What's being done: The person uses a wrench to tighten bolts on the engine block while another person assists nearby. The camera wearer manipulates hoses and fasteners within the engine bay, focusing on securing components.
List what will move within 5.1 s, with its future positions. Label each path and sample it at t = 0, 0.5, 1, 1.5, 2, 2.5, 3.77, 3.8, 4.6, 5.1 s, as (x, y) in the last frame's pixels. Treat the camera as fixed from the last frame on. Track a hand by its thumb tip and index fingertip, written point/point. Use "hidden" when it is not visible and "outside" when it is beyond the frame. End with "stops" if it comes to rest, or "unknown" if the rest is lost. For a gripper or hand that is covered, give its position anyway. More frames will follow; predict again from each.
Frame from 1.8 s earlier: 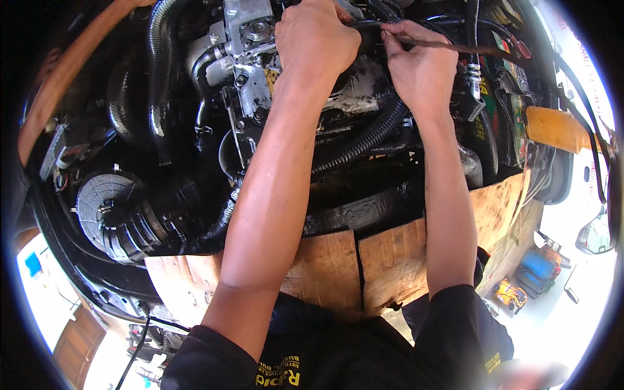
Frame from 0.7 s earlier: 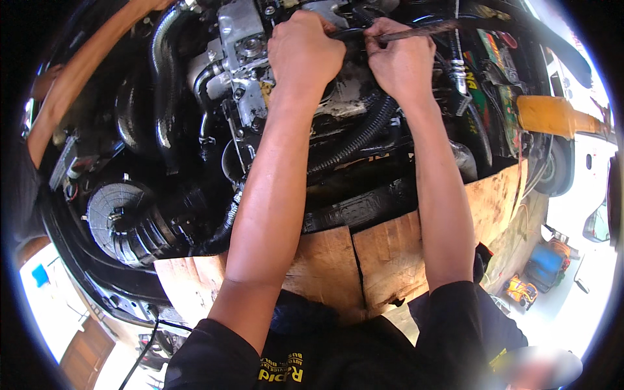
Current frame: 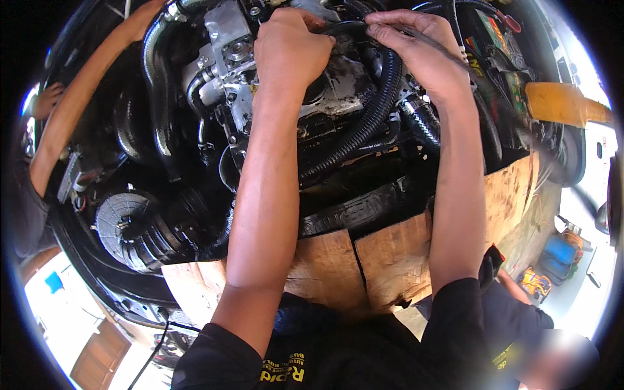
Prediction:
long dark rubber strip: (466, 66) (467, 38) (439, 17) (410, 1) (375, 9) (367, 16) (367, 26) (367, 26) (367, 25) hidden
left hand: (328, 41)/(313, 25) (330, 45)/(318, 29) (313, 39)/(302, 23) (316, 35)/(303, 19) (331, 40)/(319, 23) (332, 35)/(316, 24) stops
right hand: (371, 30)/(367, 19) (391, 10)/(381, 14) (353, 13)/(350, 17) (353, 11)/(347, 9) (362, 32)/(363, 33) (364, 31)/(372, 31) (361, 40)/(369, 41) (362, 40)/(370, 41) (363, 33)/(372, 34) (363, 32)/(370, 34)

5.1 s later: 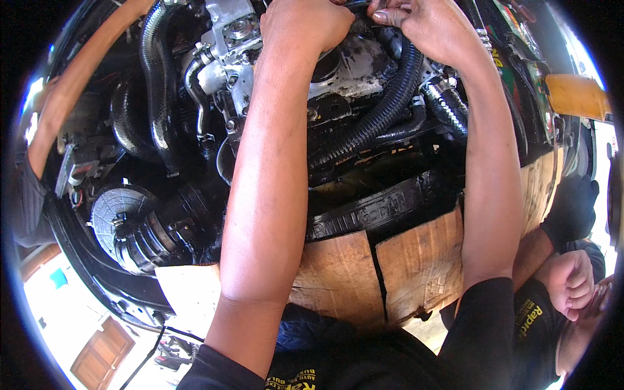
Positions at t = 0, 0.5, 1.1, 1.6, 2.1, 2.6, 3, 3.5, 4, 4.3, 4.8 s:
left hand: (345, 12)/(330, 0) (344, 12)/outside (345, 14)/(331, 2) (343, 1)/outside outside outside unknown
right hand: (377, 11)/(385, 12) (381, 12)/(387, 12) (383, 14)/(393, 13) (386, 15)/(389, 12) outside outside outside outside outside outside outside

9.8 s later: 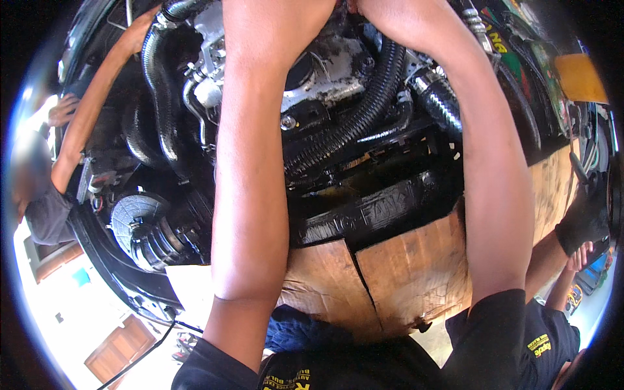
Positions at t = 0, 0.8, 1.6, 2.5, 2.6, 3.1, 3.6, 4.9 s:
left hand: outside outside (227, 112)/(230, 96) (322, 184)/(370, 185) (319, 182)/(367, 184) (311, 173)/(357, 174) (309, 168)/(355, 170) (302, 154)/(352, 153)
right hand: outside outside/(320, 15) outside/(348, 20) outside/(356, 24) outside/(355, 27) (344, 1)/(350, 35) outside/(367, 27) (292, 43)/(304, 46)

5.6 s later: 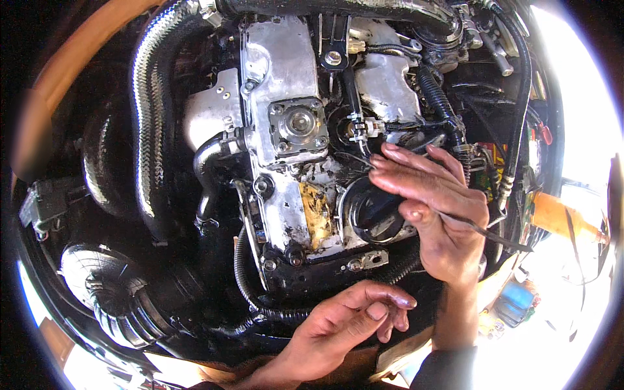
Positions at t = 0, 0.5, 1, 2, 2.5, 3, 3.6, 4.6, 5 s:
long dark rubber strip: (502, 241) (488, 245) (494, 280) (502, 238) (497, 201) (482, 207) (482, 205) (508, 184) (514, 180)
left hand: (383, 308)/(407, 300) (382, 321)/(404, 303) (504, 305)/(516, 277) (514, 282)/(514, 281) (443, 296)/(443, 286) (430, 290)/(433, 281) (427, 280)/(429, 265) (431, 282)/(435, 271) (436, 280)/(439, 270)
right hand: (400, 205)/(383, 178) (381, 201)/(365, 171) (359, 192)/(342, 159) (360, 163)/(339, 136) (371, 168)/(355, 135) (364, 164)/(345, 135) (360, 179)/(335, 144) (368, 163)/(349, 157) (363, 162)/(344, 158)

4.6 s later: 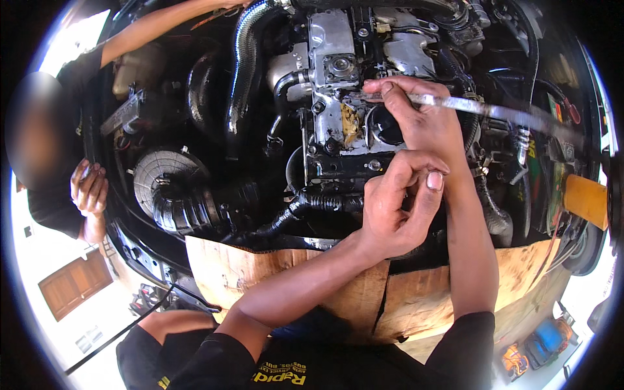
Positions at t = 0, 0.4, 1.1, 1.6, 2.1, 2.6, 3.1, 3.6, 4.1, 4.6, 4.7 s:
long dark rubber strip: (507, 114) (507, 105) (498, 133) (418, 216) (414, 206) (414, 219) (402, 215) (416, 223) (407, 218) (411, 218) (408, 212)
left hand: (434, 177)/(437, 168) (437, 172)/(438, 162) (442, 181)/(436, 157) (367, 147)/(423, 183) (388, 182)/(409, 206) (386, 193)/(406, 214) (377, 184)/(399, 201) (382, 191)/(405, 212) (376, 182)/(401, 203) (380, 183)/(402, 201) (381, 177)/(403, 196)
right hand: (386, 88)/(377, 89) (381, 86)/(372, 87) (370, 98)/(372, 83) (368, 102)/(368, 89) (364, 100)/(370, 86) (364, 112)/(369, 96) (365, 110)/(368, 95) (368, 107)/(373, 94) (363, 107)/(370, 93) (365, 104)/(371, 93) (364, 99)/(371, 88)

